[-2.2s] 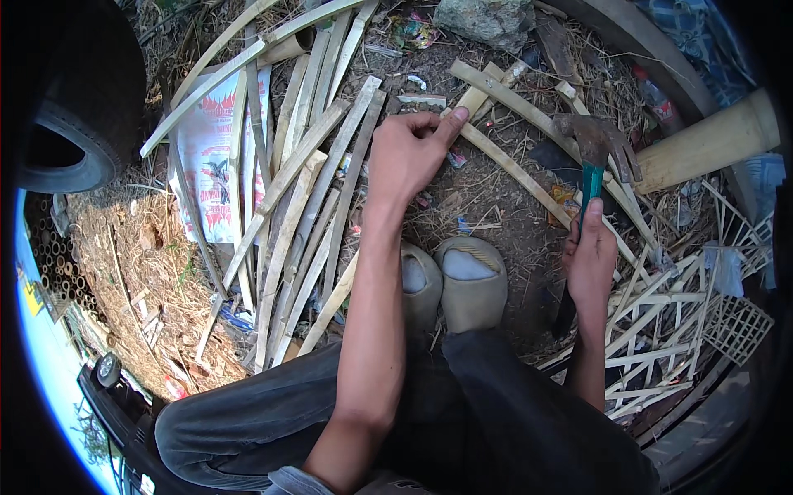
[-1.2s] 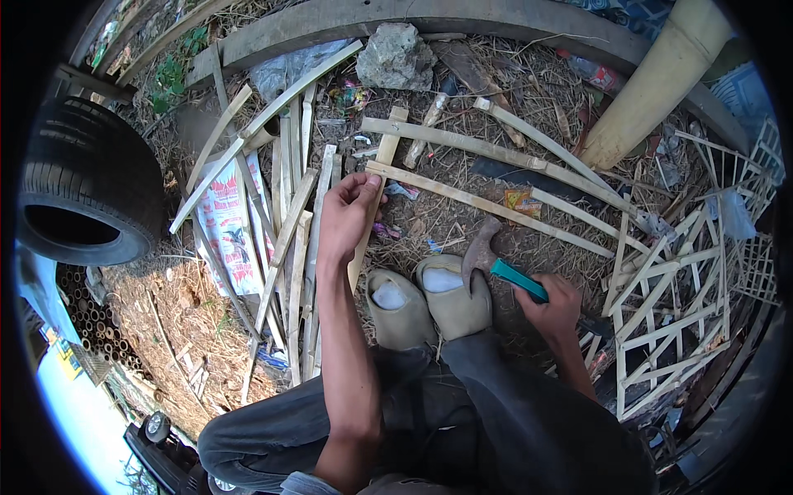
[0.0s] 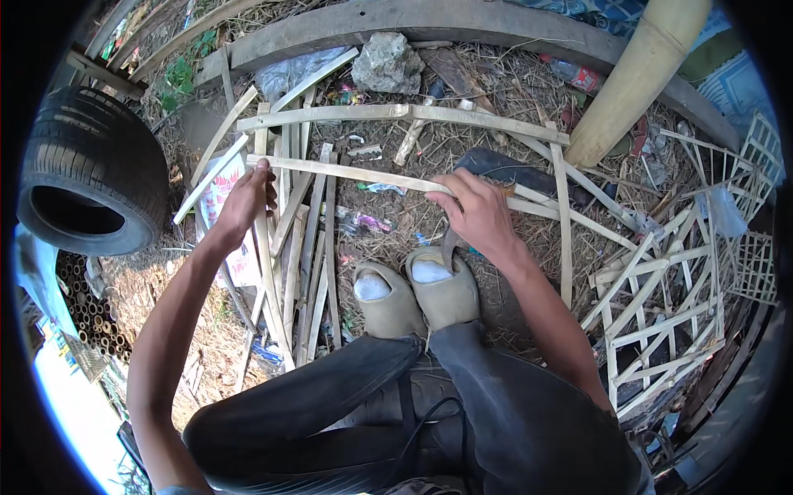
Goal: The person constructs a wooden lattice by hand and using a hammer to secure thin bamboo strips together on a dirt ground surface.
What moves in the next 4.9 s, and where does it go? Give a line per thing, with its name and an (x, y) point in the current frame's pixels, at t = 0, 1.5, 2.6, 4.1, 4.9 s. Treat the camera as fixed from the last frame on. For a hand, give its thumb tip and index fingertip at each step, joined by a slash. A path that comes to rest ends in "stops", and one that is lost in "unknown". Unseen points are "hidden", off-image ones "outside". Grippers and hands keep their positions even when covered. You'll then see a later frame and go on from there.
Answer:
claw hammer with green and black handle: (498, 262) (498, 262) (549, 208) (541, 152) (491, 225)
bamboo strip lattice frame: (409, 183) (361, 151) (360, 147) (335, 89) (355, 208)
left hand: (261, 167)/(258, 182) (358, 156)/(332, 153) (451, 151)/(460, 127) (191, 221)/(195, 244) (249, 297)/(256, 314)
right hand: (429, 197)/(436, 182) (517, 147)/(509, 165) (506, 189)/(522, 183) (495, 111)/(522, 127) (460, 221)/(478, 234)

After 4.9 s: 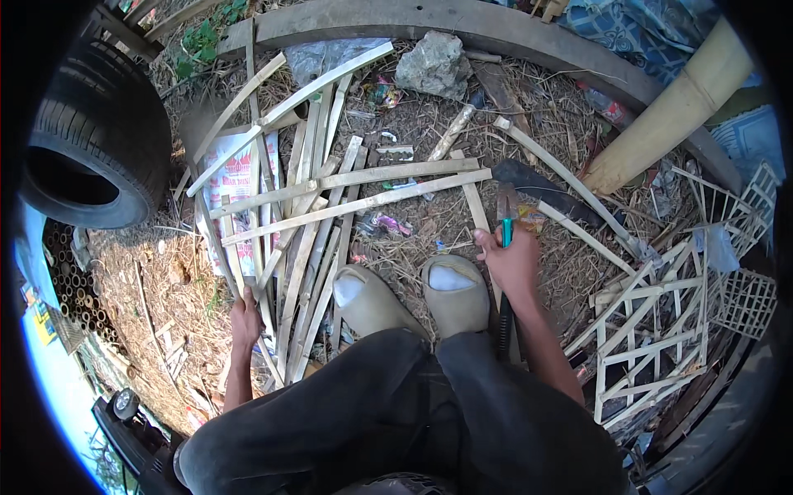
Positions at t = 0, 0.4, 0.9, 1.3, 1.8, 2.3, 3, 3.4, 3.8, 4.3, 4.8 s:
claw hammer with green and black handle: (507, 238) (506, 234) (523, 233) (520, 236) (519, 225) (513, 219) (512, 219) (511, 219) (513, 218) (510, 220) (513, 212)
bamboo strip lattice frame: (362, 204) (341, 222) (332, 223) (350, 229) (316, 234) (324, 230) (350, 217) stops
left hand: (243, 288)/(247, 305) (290, 269)/(267, 257) (425, 208)/(419, 173) (429, 223)/(440, 194) (436, 230)/(433, 198) (214, 248)/(210, 250) (228, 242)/(230, 232) (231, 246)/(228, 230) (224, 245)/(221, 236) (389, 222)/(386, 217) (442, 172)/(437, 169)
right hand: (477, 231)/(493, 246) (478, 230)/(498, 246) (488, 228)/(505, 239) (487, 229)/(506, 243) (482, 214)/(508, 235) (472, 209)/(502, 222) (472, 211)/(499, 224) (473, 209)/(501, 226) (474, 210)/(502, 228) (472, 208)/(501, 225) (478, 191)/(497, 217)

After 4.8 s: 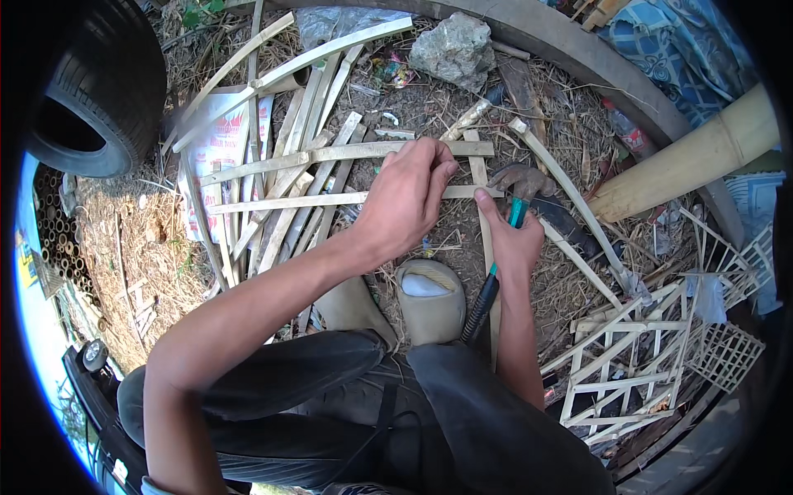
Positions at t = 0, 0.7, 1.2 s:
left hand: (446, 166)/(441, 162) (454, 169)/(449, 163) (462, 187)/(465, 185)
right hand: (480, 193)/(495, 225) (487, 183)/(489, 205) (485, 185)/(485, 202)

